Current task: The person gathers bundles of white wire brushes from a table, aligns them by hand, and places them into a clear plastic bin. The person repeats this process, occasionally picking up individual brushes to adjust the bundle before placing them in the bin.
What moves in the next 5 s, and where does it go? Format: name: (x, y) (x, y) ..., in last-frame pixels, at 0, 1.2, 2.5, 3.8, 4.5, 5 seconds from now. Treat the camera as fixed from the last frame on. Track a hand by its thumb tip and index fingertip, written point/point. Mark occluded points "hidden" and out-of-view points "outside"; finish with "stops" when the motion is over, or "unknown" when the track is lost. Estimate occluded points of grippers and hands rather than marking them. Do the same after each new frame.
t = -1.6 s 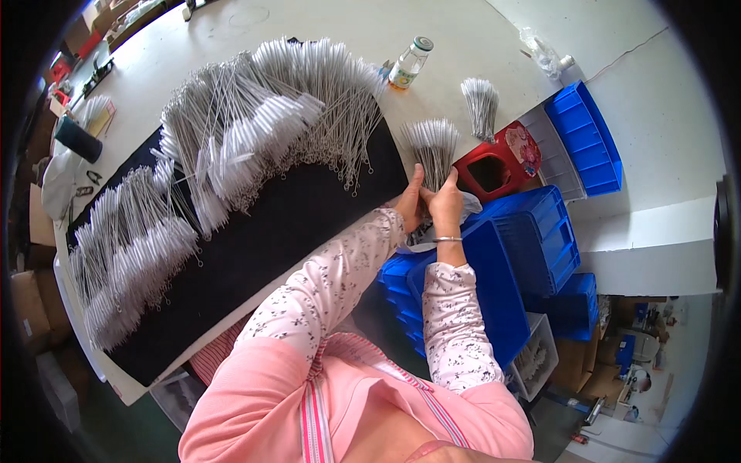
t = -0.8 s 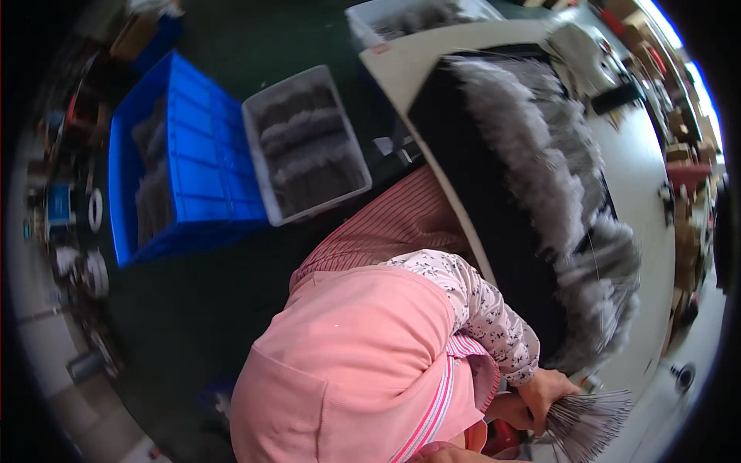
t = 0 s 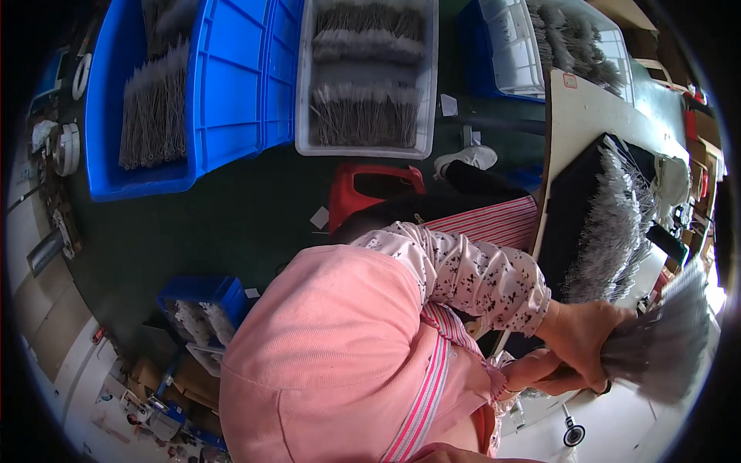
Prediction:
bundle of white wire brushes: (651, 345) (640, 242) (312, 96) (400, 23) hidden hidden
left hand: (592, 385)/(627, 339) (610, 312)/(627, 263) (332, 121)/(320, 111) (404, 41)/(385, 26) (405, 46)/(394, 36) (393, 85)/(391, 88)
right hand: (574, 355)/(587, 349) (572, 315)/(591, 309) (528, 67)/(535, 65) (525, 84)/(539, 78) (511, 81)/(525, 89) (515, 66)/(513, 66)

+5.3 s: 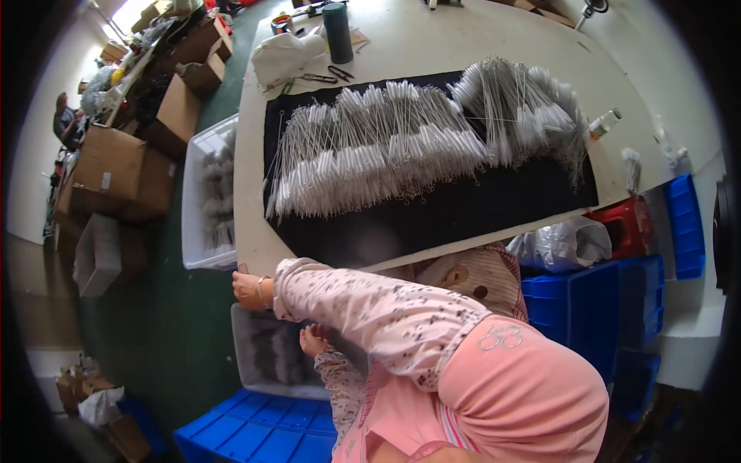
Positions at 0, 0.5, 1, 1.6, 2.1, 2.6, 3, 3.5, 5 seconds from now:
small bundle of white wire brushes: hidden hidden hidden hidden (356, 102) (328, 109) (342, 113) (256, 152) (310, 117)
left hand: (302, 327)/(298, 326) (291, 347)/(285, 346) (281, 295)/(275, 293) (361, 111)/(338, 120) (367, 124)/(332, 101) (341, 117)/(342, 117) (336, 86)/(348, 96) (244, 122)/(255, 116) (323, 134)/(303, 138)
right hand: (252, 306)/(249, 300) (389, 140)/(385, 142) (399, 133)/(400, 135) (416, 135)/(410, 136) (417, 145)/(414, 144) (411, 138)/(407, 137) (378, 134)/(370, 130) (373, 83)/(368, 80) (326, 128)/(331, 126)

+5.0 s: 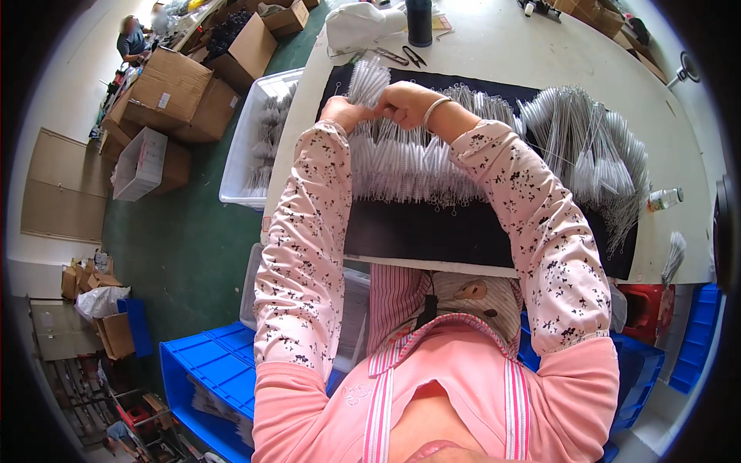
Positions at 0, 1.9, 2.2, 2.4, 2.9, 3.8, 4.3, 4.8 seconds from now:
small bundle of white wire brushes: (365, 95) (401, 243) (478, 275) (468, 229) (431, 222) (391, 231) (379, 224) hidden
left hand: (374, 115)/(354, 113) (410, 229)/(409, 215) (443, 238)/(478, 250) (460, 254)/(457, 240) (454, 215)/(459, 208) (395, 209)/(410, 195) (378, 203)/(384, 175) (445, 221)/(442, 207)
right hand: (378, 110)/(382, 110) (447, 308)/(452, 293) (450, 275)/(460, 265) (449, 220)/(458, 214) (548, 129)/(538, 129) (489, 106)/(483, 101) (411, 220)/(404, 214) (400, 237)/(404, 221)

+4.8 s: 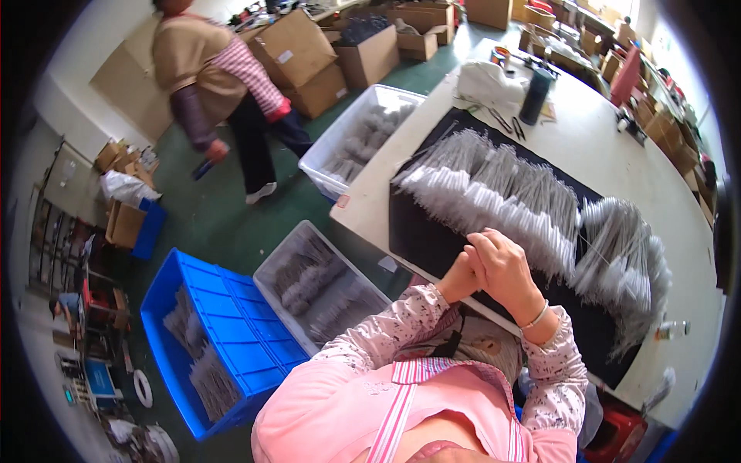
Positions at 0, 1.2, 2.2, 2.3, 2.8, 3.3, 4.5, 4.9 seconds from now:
small bundle of white wire brushes: hidden (631, 347) (546, 297) (546, 293) (542, 290) (532, 326) (530, 280) (558, 253)
single white wire brush: hidden hidden (564, 320) (567, 313) (575, 345) hidden hidden hidden
left hand: (496, 266)/(498, 254) (577, 379)/(593, 363) (558, 324)/(556, 325) (555, 320)/(553, 320) (550, 312)/(548, 315) (529, 349)/(532, 350) (539, 298)/(547, 300) (571, 292)/(577, 288)
right hand: (467, 254)/(475, 243) (618, 382)/(604, 376) (557, 352)/(557, 349) (560, 352)/(561, 347) (600, 390)/(597, 380) (581, 334)/(588, 330) (610, 356)/(613, 359) (540, 358)/(556, 347)

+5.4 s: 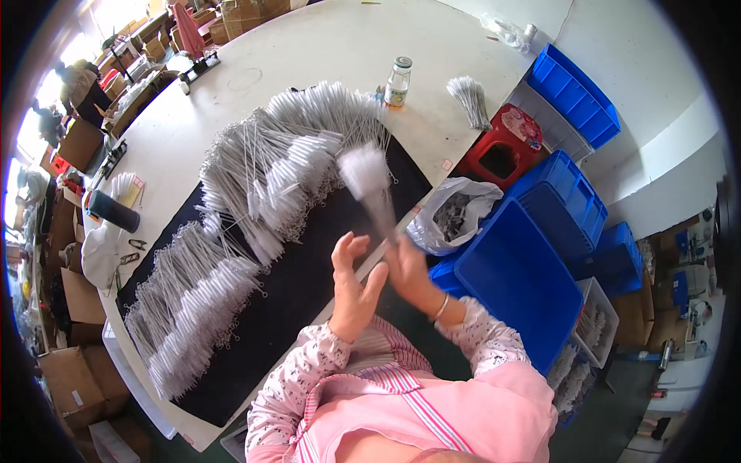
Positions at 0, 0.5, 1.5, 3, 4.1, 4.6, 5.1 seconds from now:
small bundle of white wire brushes: (374, 194) (465, 100) (458, 107) stops
bundle of white wire brushes: hidden hidden (146, 363) (157, 358) (146, 372) (144, 385) (146, 405)
left hand: (375, 268)/(355, 240) (295, 363)/(288, 353) (143, 386)/(142, 383) (159, 330)/(156, 333) (138, 350)/(139, 348) (136, 362)/(135, 356) (135, 384)/(137, 383)
right hand: (388, 245)/(391, 241) (461, 117)/(463, 119) (305, 86)/(304, 83) (166, 344)/(169, 341) (154, 349)/(153, 347) (139, 358)/(129, 359) (172, 357)/(167, 348)

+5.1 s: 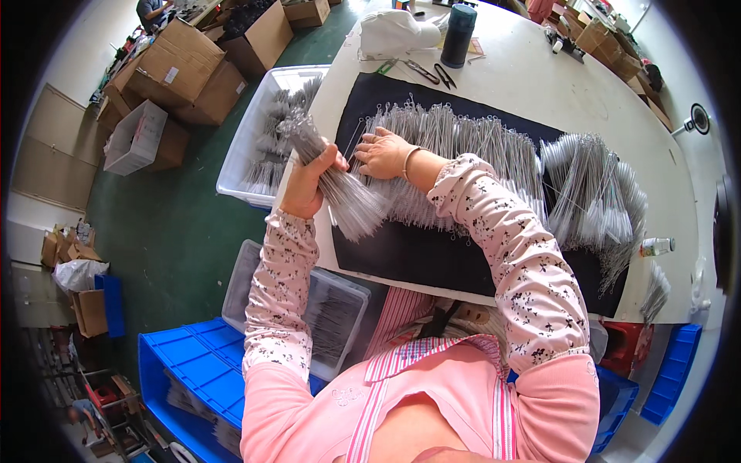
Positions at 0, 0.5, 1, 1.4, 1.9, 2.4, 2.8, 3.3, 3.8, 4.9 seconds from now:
bundle of white wire brushes: (331, 177) (270, 243) (397, 246) (525, 236) (530, 258) (555, 274) (544, 280) (530, 288) (516, 294) (587, 252)
left hand: (333, 146)/(333, 148) (263, 227)/(261, 218) (417, 215)/(412, 221) (541, 262)/(534, 240) (528, 277)/(539, 240) (554, 289)/(560, 268) (540, 282)/(554, 261) (537, 266)/(549, 249) (536, 272)/(541, 260) (410, 217)/(442, 192)
right hand: (362, 170)/(361, 157) (361, 162)/(356, 152) (439, 283)/(427, 222) (503, 274)/(504, 249) (511, 279)/(510, 259) (550, 311)/(574, 243) (530, 281)/(538, 252) (506, 252)/(515, 244) (518, 273)/(536, 257) (645, 220)/(635, 239)

